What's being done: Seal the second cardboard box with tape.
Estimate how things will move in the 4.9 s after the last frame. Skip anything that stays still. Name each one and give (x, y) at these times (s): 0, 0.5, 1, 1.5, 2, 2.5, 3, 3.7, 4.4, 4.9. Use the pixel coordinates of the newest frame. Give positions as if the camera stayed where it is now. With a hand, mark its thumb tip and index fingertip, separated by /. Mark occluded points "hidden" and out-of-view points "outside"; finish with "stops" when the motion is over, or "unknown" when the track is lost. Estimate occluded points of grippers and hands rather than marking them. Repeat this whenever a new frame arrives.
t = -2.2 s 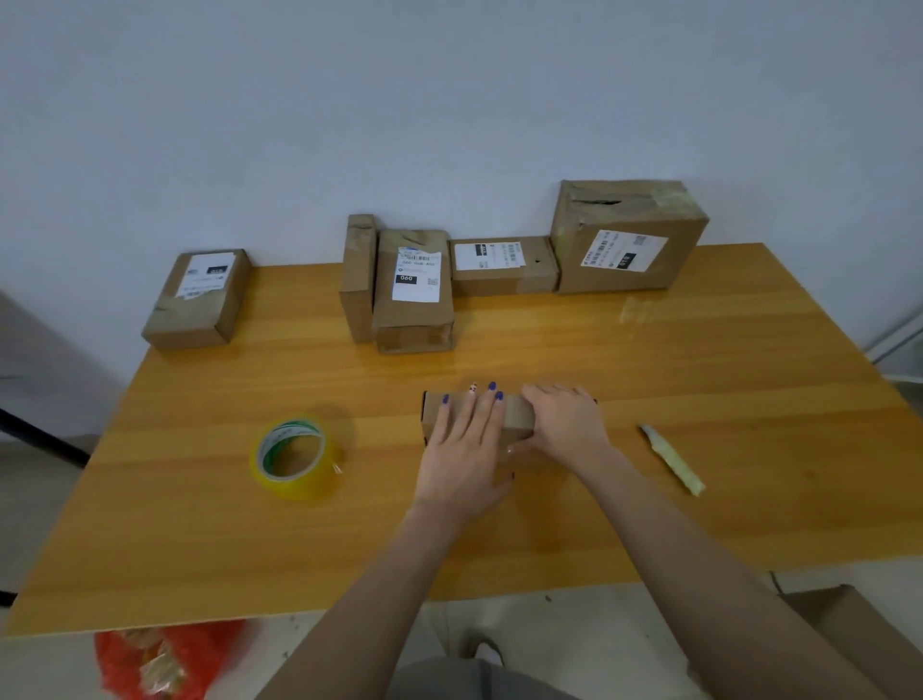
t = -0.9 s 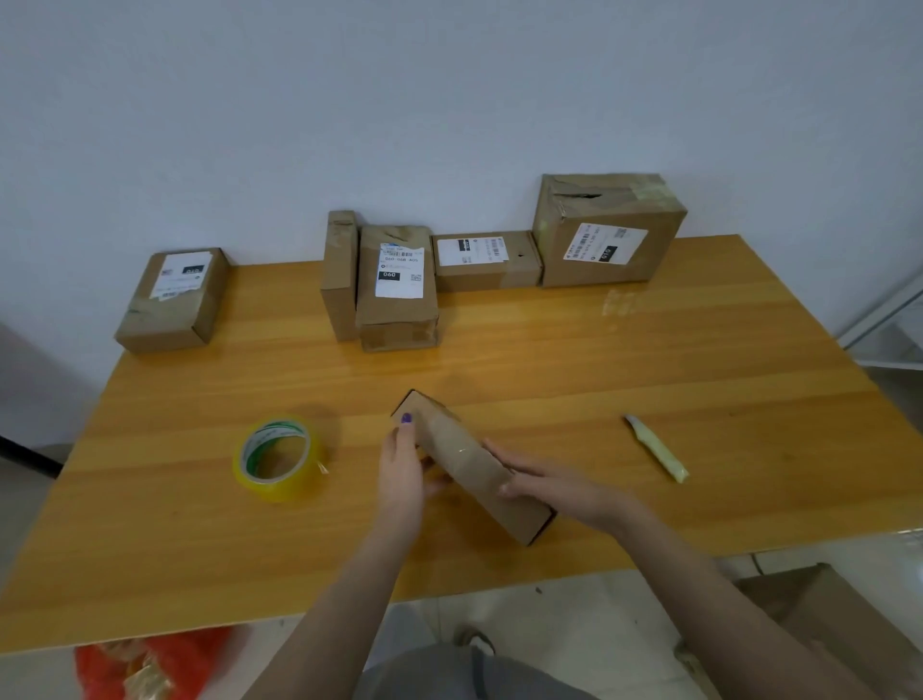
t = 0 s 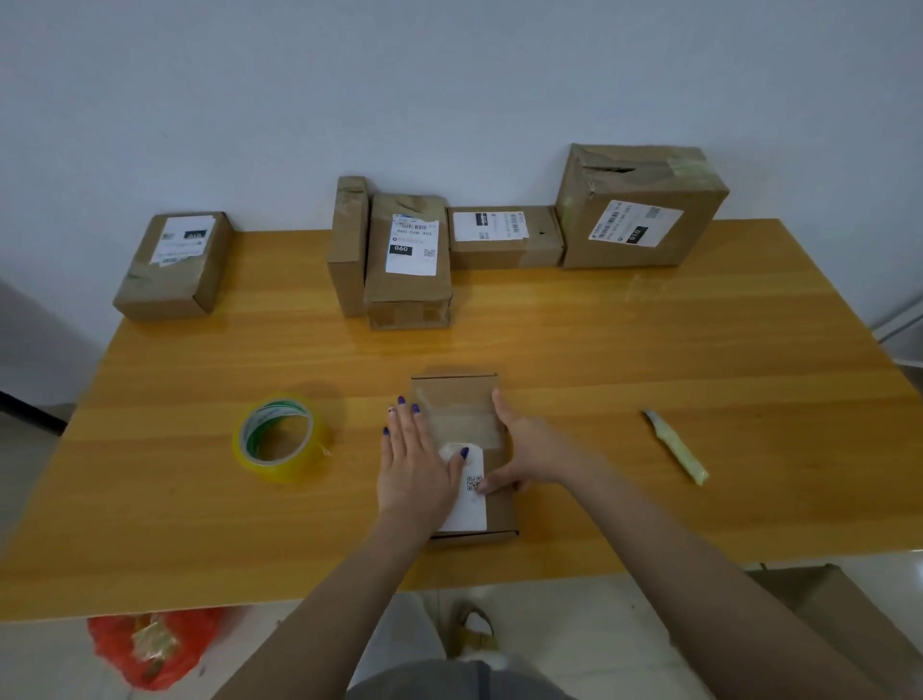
flat cardboard box with torn 010 label: (464, 456) (461, 455) (466, 441) (485, 419) (482, 423) (455, 377) (436, 249) (361, 201) (286, 106) (163, 198)
left hand: (458, 438)/(409, 403) (510, 462)/(504, 418) (460, 448)/(402, 424) (467, 430)/(486, 368) (476, 429)/(497, 369) (392, 363)/(352, 360) (381, 279)/(357, 254) (366, 290)/(327, 178) (258, 224)/(217, 183) (128, 253)/(121, 246)
right hand: (478, 488)/(492, 382) (495, 484)/(493, 388) (472, 454)/(502, 389) (500, 443)/(513, 413) (496, 446)/(508, 419) (497, 415)/(483, 353) (449, 335)/(489, 199) (501, 77)/(473, 165) (338, 126)/(373, 115) (152, 234)/(232, 210)

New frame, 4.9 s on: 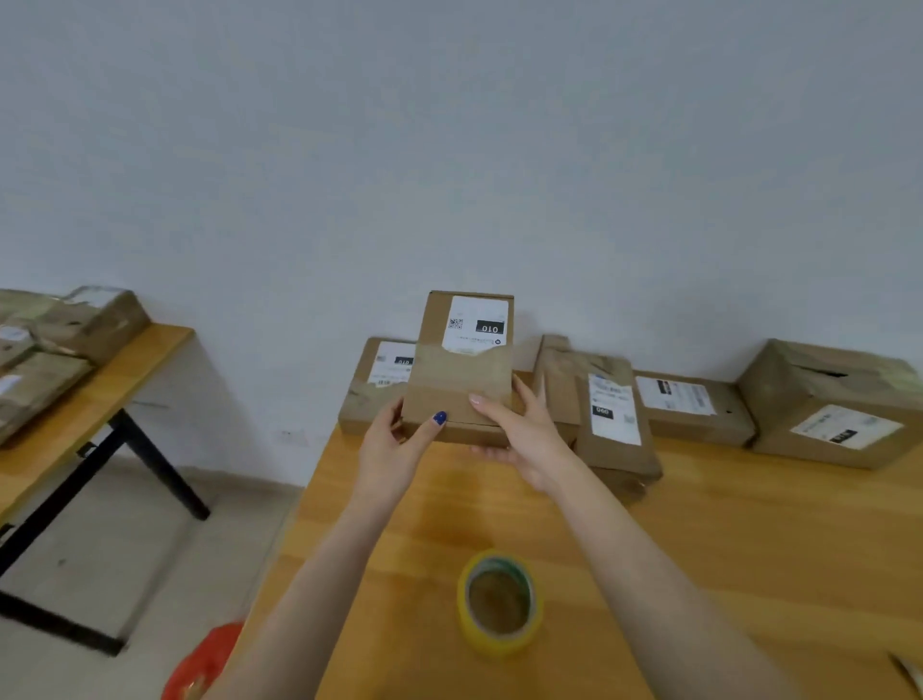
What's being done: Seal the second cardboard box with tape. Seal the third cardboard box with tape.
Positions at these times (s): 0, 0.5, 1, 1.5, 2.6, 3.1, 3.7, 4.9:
flat cardboard box with torn 010 label: (461, 365) (459, 394) (448, 391) stops
cardboard box with 060 label: (613, 423) (613, 423) (613, 423) (613, 423) (613, 423) (613, 423) (613, 423) (709, 581)
left hand: (442, 416)/(416, 398) (400, 425)/(398, 392) (377, 448)/(388, 415) (377, 439)/(388, 410) (476, 356)/(468, 324) (625, 431)/(597, 418) (603, 478)/(569, 468) (687, 614)/(662, 616)
right hand: (466, 403)/(502, 377) (463, 408)/(491, 409) (456, 410)/(473, 412) (454, 415)/(478, 414) (542, 336)/(550, 335) (761, 411)/(744, 410) (669, 456)/(672, 451) (801, 647)/(807, 654)

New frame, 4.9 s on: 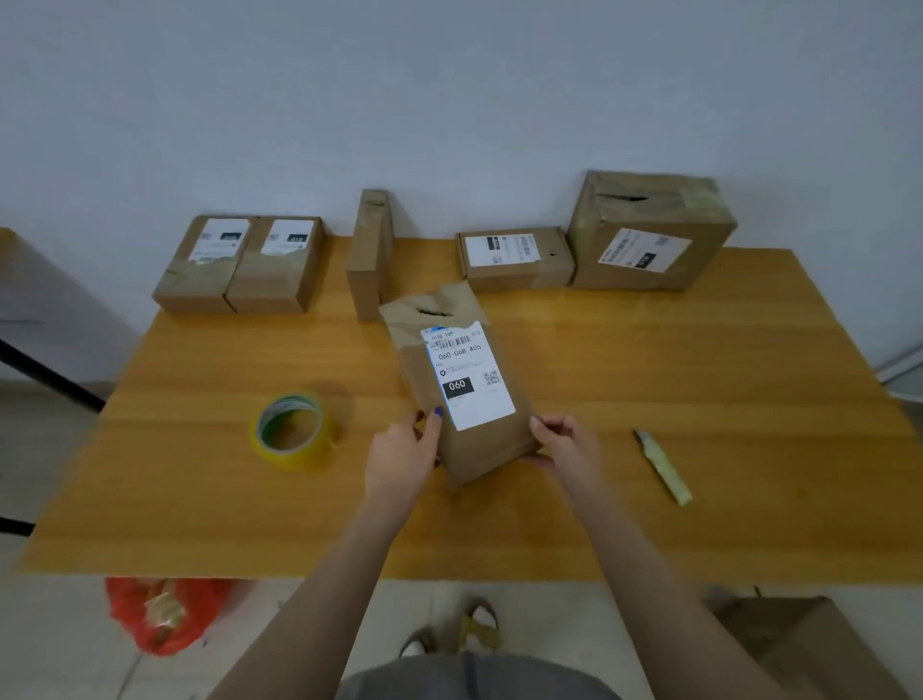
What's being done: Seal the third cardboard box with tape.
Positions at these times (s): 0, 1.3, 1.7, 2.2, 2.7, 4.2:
cardboard box with 060 label: (461, 382) (489, 449) stops
yellow packing tape roll: (293, 430) (296, 429) (356, 383) (396, 394) (413, 396) (422, 442)
left hand: (435, 408)/(430, 417) (300, 449)/(308, 434) (359, 409)/(363, 392) (404, 418)/(410, 408) (422, 427)/(423, 402) (428, 461)/(438, 451)
right hand: (530, 422)/(533, 425) (515, 436)/(512, 414) (406, 389)/(407, 344) (416, 393)/(416, 379) (454, 385)/(464, 381) (430, 417)/(455, 404)

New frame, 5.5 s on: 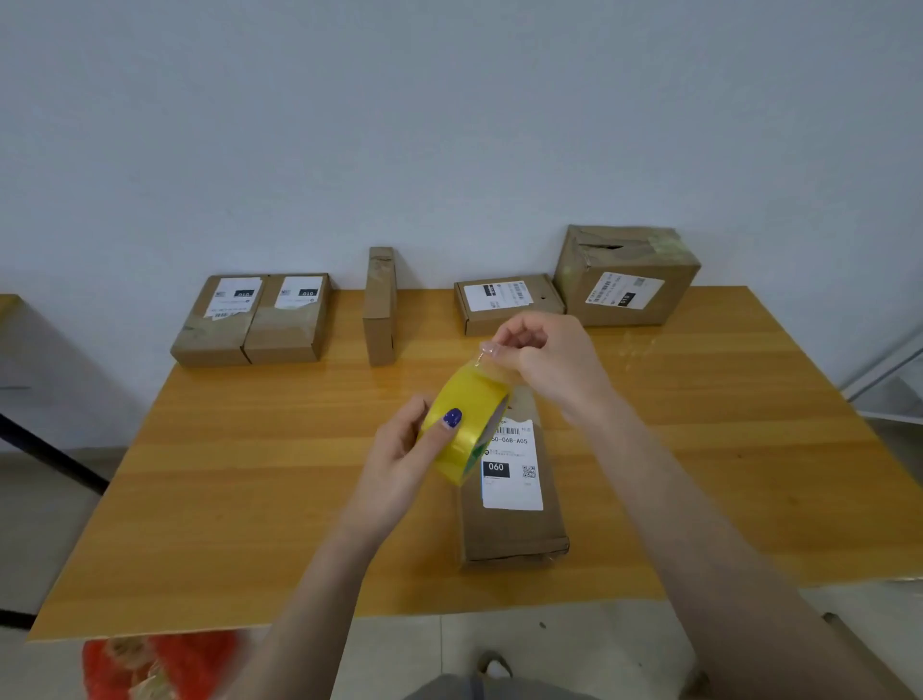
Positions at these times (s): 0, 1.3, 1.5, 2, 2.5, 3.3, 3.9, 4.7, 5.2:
yellow packing tape roll: (464, 421) (409, 441) (417, 439) (407, 429) (379, 397) (377, 408) (374, 407) (375, 411) (378, 418)
left hand: (457, 418)/(466, 416) (415, 401)/(393, 438) (437, 386)/(392, 418) (427, 390)/(429, 393) (403, 378)/(408, 381) (402, 385)/(408, 389) (400, 385)/(405, 391) (404, 388)/(406, 393) (407, 396)/(409, 402)
right hand: (474, 346)/(488, 350) (542, 328)/(544, 337) (554, 347)/(555, 355) (559, 369)/(568, 378) (535, 341)/(540, 346) (526, 392)/(530, 403) (526, 389)/(530, 401) (532, 395)/(546, 408) (471, 350)/(494, 365)

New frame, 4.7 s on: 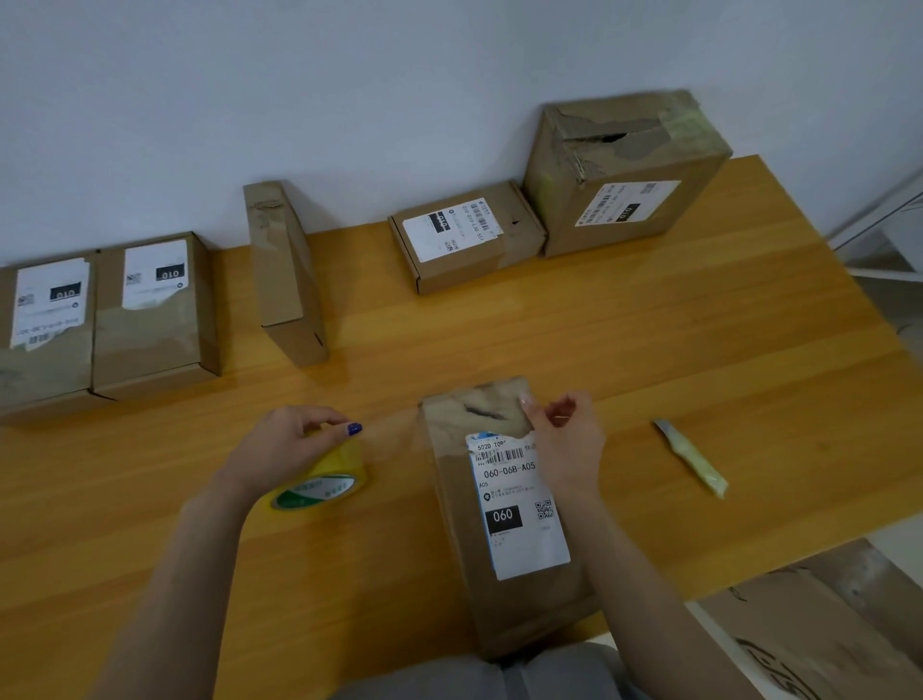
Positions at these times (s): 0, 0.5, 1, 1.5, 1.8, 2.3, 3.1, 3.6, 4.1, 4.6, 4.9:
right hand: (528, 393)/(547, 406) (435, 342)/(467, 343) (450, 354)/(476, 387) (477, 340)/(488, 368) (480, 367)/(490, 372) (436, 356)/(459, 382) (461, 344)/(479, 369) (427, 346)/(454, 359) (425, 367)/(452, 372) (455, 346)/(469, 368) (447, 413)/(483, 366)

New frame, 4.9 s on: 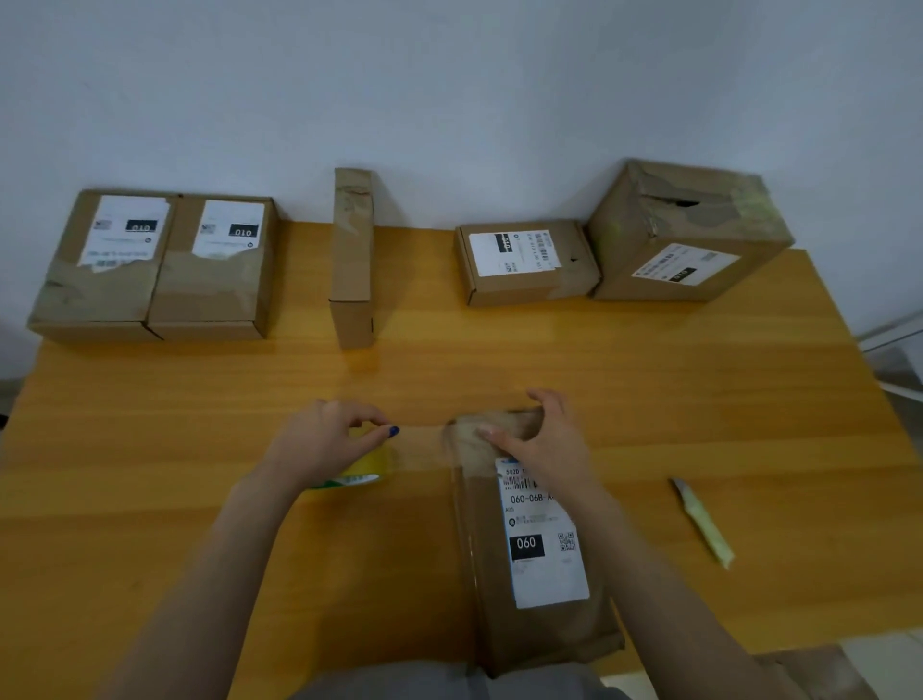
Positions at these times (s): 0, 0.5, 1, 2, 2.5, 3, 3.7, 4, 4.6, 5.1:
cardboard box with 060 label: (535, 540) (538, 548) (536, 549) (570, 531) (564, 531) (565, 536) (555, 535) (552, 537) (548, 532) (548, 530)
yellow packing tape roll: (350, 458) (350, 458) (337, 466) (442, 439) (440, 446) (434, 453) (437, 458) (429, 464) (437, 464) (439, 473)
left hand: (391, 419)/(389, 417) (395, 421)/(391, 421) (390, 420)/(387, 431) (479, 406)/(498, 391) (474, 411)/(494, 398) (470, 419)/(484, 402) (477, 424)/(483, 408) (468, 427)/(475, 410) (462, 428)/(478, 415) (458, 430)/(469, 415)
right hand: (484, 424)/(522, 387) (523, 439)/(524, 392) (456, 484)/(529, 396) (561, 442)/(552, 391) (560, 448)/(558, 391) (488, 492)/(555, 389) (488, 482)/(550, 387) (483, 476)/(519, 396) (482, 493)/(486, 411) (485, 472)/(511, 389)

